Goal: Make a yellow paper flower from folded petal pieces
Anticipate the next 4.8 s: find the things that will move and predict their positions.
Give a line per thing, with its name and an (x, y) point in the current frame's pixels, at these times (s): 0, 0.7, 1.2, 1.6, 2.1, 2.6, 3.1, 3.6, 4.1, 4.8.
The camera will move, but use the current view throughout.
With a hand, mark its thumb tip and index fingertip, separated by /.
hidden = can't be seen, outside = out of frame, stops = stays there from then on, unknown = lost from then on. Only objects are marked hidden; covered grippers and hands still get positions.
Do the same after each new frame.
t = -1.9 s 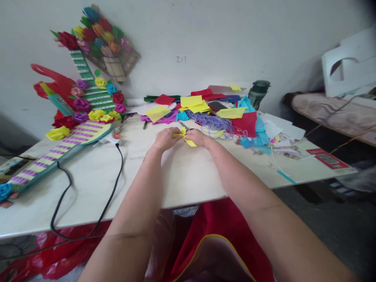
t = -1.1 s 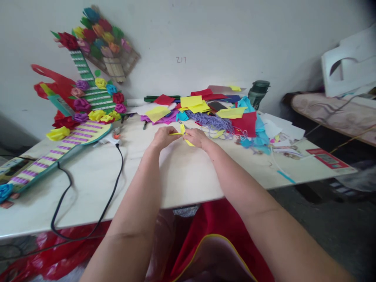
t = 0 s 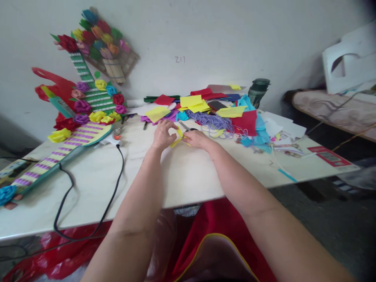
left hand: (173, 134)/(176, 130) (175, 135)/(177, 133) (178, 137)/(179, 133) (178, 136)/(180, 135) (177, 138)/(179, 139) (180, 139)/(181, 136) (178, 136)/(181, 134) (180, 138)/(182, 137) (183, 141)/(183, 138) (180, 139)/(181, 136)
right hand: (182, 139)/(183, 139) (183, 140)/(183, 139) (184, 139)/(184, 138) (184, 139)/(185, 139) (186, 136)/(187, 137) (185, 138)/(186, 138) (185, 136)/(186, 137) (185, 137)/(186, 141) (185, 139)/(187, 142) (185, 139)/(181, 126)

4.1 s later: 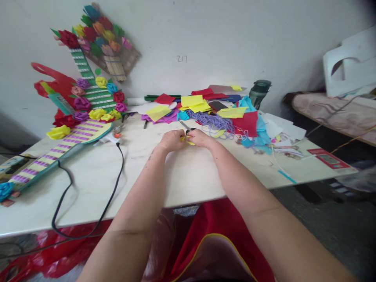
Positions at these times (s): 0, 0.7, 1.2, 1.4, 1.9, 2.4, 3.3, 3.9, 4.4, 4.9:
left hand: (184, 141)/(184, 138) (180, 138)/(182, 136) (181, 137)/(182, 134) (182, 137)/(182, 136) (182, 140)/(184, 138) (183, 137)/(182, 140) (184, 135)/(178, 138) (183, 131)/(179, 136) (184, 131)/(177, 136) (179, 126)/(174, 130)
right hand: (186, 139)/(187, 142) (186, 138)/(182, 125) (186, 137)/(186, 136) (186, 137)/(186, 137) (186, 141)/(188, 143) (186, 141)/(188, 142) (183, 139)/(186, 143) (182, 139)/(186, 142) (181, 139)/(185, 142) (185, 127)/(184, 133)

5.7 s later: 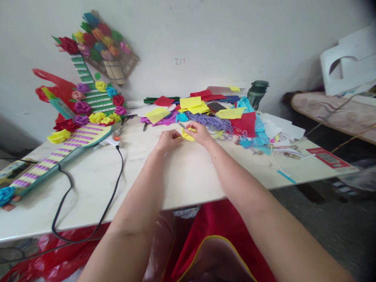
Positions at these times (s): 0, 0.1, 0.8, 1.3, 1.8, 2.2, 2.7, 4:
left hand: (182, 139)/(180, 138) (181, 138)/(179, 137) (178, 133)/(178, 131) (178, 133)/(177, 132) (180, 134)/(179, 133) (181, 134)/(181, 133) (180, 131)/(180, 126) unknown
right hand: (185, 131)/(185, 128) (186, 129)/(186, 125) (186, 129)/(190, 128) (186, 128)/(187, 131) (184, 133)/(185, 132) (185, 132)/(186, 132) (183, 133)/(182, 133) (183, 137)/(183, 136)

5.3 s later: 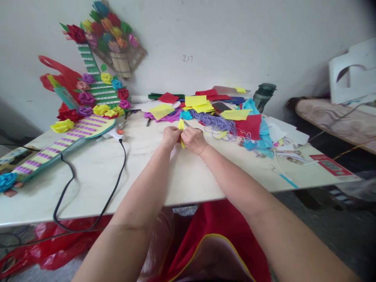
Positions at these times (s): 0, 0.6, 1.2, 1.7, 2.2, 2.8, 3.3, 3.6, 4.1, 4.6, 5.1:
yellow folded paper flower: (182, 132) (186, 129) (187, 133) (188, 132) (189, 130) (187, 131) (188, 134) (189, 137) (189, 134) (185, 128) (186, 127)
left hand: (183, 130)/(181, 132) (183, 132)/(183, 130) (184, 136)/(184, 138) (186, 135)/(185, 137) (186, 132)/(186, 133) (184, 135)/(186, 136) (186, 138)/(185, 141) (186, 137)/(186, 138) (185, 136)/(185, 136) (180, 129)/(182, 132) (186, 127)/(184, 130)
right hand: (183, 135)/(183, 137) (188, 129)/(187, 128) (189, 132)/(187, 132) (189, 133)/(189, 134) (189, 130)/(190, 131) (189, 132)/(188, 131) (191, 132)/(189, 133) (191, 135)/(190, 136) (188, 132)/(191, 134) (191, 126)/(189, 126) (186, 132)/(186, 128)

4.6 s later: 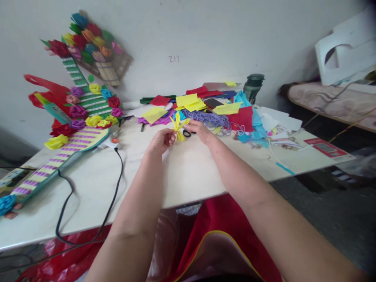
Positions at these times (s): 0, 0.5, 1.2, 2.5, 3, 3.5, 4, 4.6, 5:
left hand: (173, 131)/(175, 133) (178, 128)/(178, 131) (178, 131)/(180, 130) (172, 123)/(177, 129) (177, 131)/(178, 132) (177, 131)/(178, 133) (177, 131)/(179, 132) (176, 132)/(178, 132) (173, 133)/(179, 129)
right hand: (183, 126)/(182, 127) (179, 133)/(179, 129) (178, 133)/(180, 131) (183, 133)/(180, 132) (183, 133)/(181, 134) (182, 134)/(181, 135) (182, 133)/(183, 135) (180, 134)/(180, 134) (183, 130)/(182, 132)

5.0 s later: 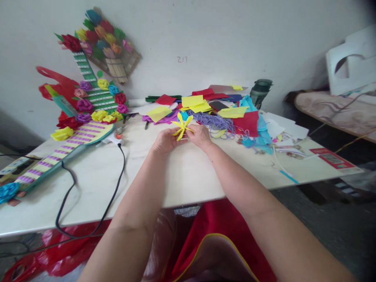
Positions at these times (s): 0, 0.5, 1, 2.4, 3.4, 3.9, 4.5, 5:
left hand: (177, 132)/(183, 129) (182, 129)/(184, 131) (180, 130)/(181, 129) (183, 132)/(182, 132) (181, 133)/(179, 132) (182, 133)/(181, 131) (184, 134)/(183, 131) (184, 135)/(183, 131)

